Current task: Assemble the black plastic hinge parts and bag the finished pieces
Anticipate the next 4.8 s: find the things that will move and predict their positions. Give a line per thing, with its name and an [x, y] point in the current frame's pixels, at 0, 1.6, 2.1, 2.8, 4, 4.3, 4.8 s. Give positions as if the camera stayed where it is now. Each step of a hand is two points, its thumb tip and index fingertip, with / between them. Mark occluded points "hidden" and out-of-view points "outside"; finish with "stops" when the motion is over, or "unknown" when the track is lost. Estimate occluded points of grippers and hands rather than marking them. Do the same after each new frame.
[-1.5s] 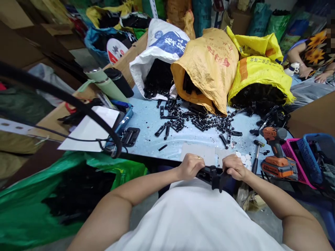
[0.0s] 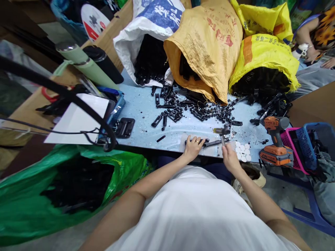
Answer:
small hammer with black handle: [222, 137] [251, 147] stops
black plastic hinge assembly: [208, 144] [212, 167] [201, 120] [197, 118] stops
left hand: [198, 144]/[205, 141] [208, 173]/[215, 152] [205, 126]/[205, 116] [177, 135]/[171, 128] [175, 140]/[165, 128] [174, 140]/[168, 129] [173, 138]/[170, 132]

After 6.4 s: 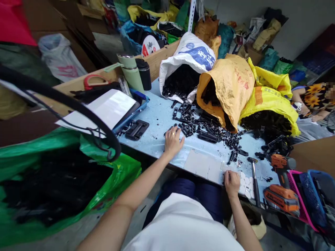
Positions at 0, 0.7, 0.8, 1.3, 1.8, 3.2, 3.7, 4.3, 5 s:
black plastic hinge assembly: hidden [172, 101] [173, 103] [197, 158] [197, 160] [215, 163] [214, 162] [205, 165] [205, 165]
long black plastic hinge bar: hidden hidden hidden hidden [207, 114] [223, 168] [216, 163] hidden hidden
left hand: [182, 135]/[180, 129] [171, 103]/[170, 102] [174, 107]/[172, 106] [194, 161]/[195, 161] [195, 161]/[197, 161] [212, 165]/[216, 159] [212, 161]/[215, 155] [199, 167]/[202, 155] [199, 169]/[202, 157]
right hand: [227, 172]/[225, 173] [228, 171]/[227, 172] [227, 171]/[226, 172] [219, 151]/[218, 152] [204, 118]/[205, 114] [218, 168]/[215, 155] [211, 165]/[213, 152] [246, 125]/[251, 122] [243, 131]/[252, 131]

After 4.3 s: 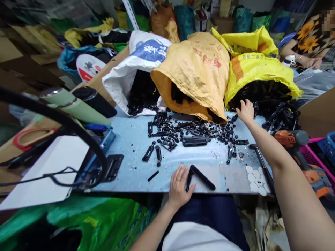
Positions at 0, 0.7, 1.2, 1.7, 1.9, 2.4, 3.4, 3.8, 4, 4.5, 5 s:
black plastic hinge assembly: [198, 177] [199, 176] [205, 180] [213, 180] [197, 181] [199, 177] [198, 180] stops
black plastic hinge arm with bracket: hidden [244, 113] [260, 126] hidden hidden [225, 202] [212, 203] [217, 206] stops
left hand: [192, 182]/[189, 168] [193, 183]/[190, 169] [202, 178]/[208, 174] [210, 180]/[214, 173] [219, 185]/[219, 178] [211, 183]/[208, 173] [172, 141]/[175, 141] [177, 153]/[178, 155] [180, 168]/[179, 170] [189, 174]/[184, 176] [184, 177]/[187, 171]
right hand: [235, 108]/[240, 102] [236, 115]/[246, 110] [245, 133]/[245, 130] [264, 195]/[228, 192] [226, 188]/[222, 178] [217, 187]/[220, 183] [220, 177]/[220, 171] [224, 134]/[221, 133] [221, 141]/[218, 140] [216, 176]/[214, 175] [212, 181]/[208, 178]

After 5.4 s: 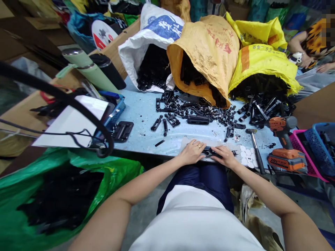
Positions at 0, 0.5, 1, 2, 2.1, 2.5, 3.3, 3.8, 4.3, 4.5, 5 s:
black plastic hinge assembly: [208, 151] [209, 149] [208, 153] [220, 178] [218, 153] [201, 126] [194, 127] stops
black plastic hinge assembly: hidden hidden hidden hidden hidden hidden [187, 133] [192, 149] stops
long black plastic hinge bar: hidden hidden hidden hidden hidden [221, 97] [214, 152] [211, 154] stops
left hand: [206, 156]/[206, 145] [204, 154]/[203, 145] [205, 145]/[197, 147] [212, 180]/[217, 160] [212, 162]/[214, 147] [197, 117]/[194, 109] [186, 133]/[186, 129] [191, 149]/[191, 145] [191, 151]/[190, 146] stops
right hand: [213, 157]/[210, 148] [216, 154]/[221, 150] [205, 159]/[211, 149] [210, 152]/[200, 144] [207, 131]/[203, 127] [220, 97]/[224, 95] [221, 159]/[221, 153] [209, 160]/[215, 152] [207, 158]/[215, 153] stops

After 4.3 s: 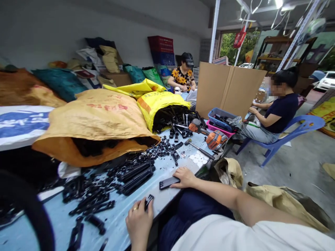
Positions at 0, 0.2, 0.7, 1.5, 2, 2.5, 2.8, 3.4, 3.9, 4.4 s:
black plastic hinge assembly: [148, 202] [149, 202] [149, 202] [150, 198] [146, 183] [152, 175] [150, 172] [149, 175] [158, 190] [155, 189]
long black plastic hinge bar: [170, 183] [169, 183] [169, 183] [170, 180] [159, 174] [154, 170] [151, 170] [149, 174] hidden hidden
black plastic hinge arm with bracket: hidden hidden hidden hidden hidden hidden hidden hidden [170, 125] [168, 137]
left hand: [147, 203]/[145, 200] [147, 204]/[144, 201] [146, 205]/[145, 201] [146, 201]/[145, 197] [142, 186]/[143, 178] [147, 181]/[147, 174] [143, 178]/[140, 168] [140, 178]/[142, 170] [150, 193]/[149, 184] [155, 187]/[152, 179]
right hand: [169, 190]/[173, 179] [168, 190]/[173, 179] [168, 190]/[173, 179] [169, 185]/[173, 177] [150, 170]/[146, 167] [152, 178]/[143, 172] [149, 176]/[140, 168] [147, 180]/[140, 169] [166, 128]/[167, 124] [160, 140]/[162, 140]

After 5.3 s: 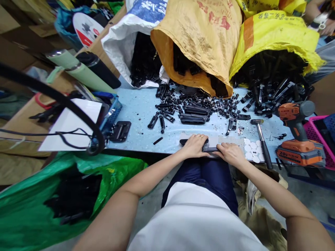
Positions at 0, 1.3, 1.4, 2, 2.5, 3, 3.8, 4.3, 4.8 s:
black plastic hinge assembly: [199, 144] [206, 145] [206, 145] [206, 145] [206, 145] [206, 145] [208, 145] [214, 146] [216, 147]
black plastic hinge arm with bracket: [214, 149] [227, 149] stops
left hand: [210, 156]/[208, 140] [222, 117]/[223, 117] [216, 121]/[217, 118] [193, 138]/[192, 137] [190, 136]/[193, 135] [192, 140]/[196, 139] [192, 144]/[197, 140] [207, 149]/[209, 143] [217, 152]/[215, 144]
right hand: [213, 152]/[219, 150] [239, 117]/[240, 116] [241, 112]/[241, 110] [224, 128]/[222, 127] [222, 139]/[220, 138] [223, 141]/[221, 142] [220, 142]/[218, 143] [221, 142]/[219, 143] [221, 152]/[215, 143]

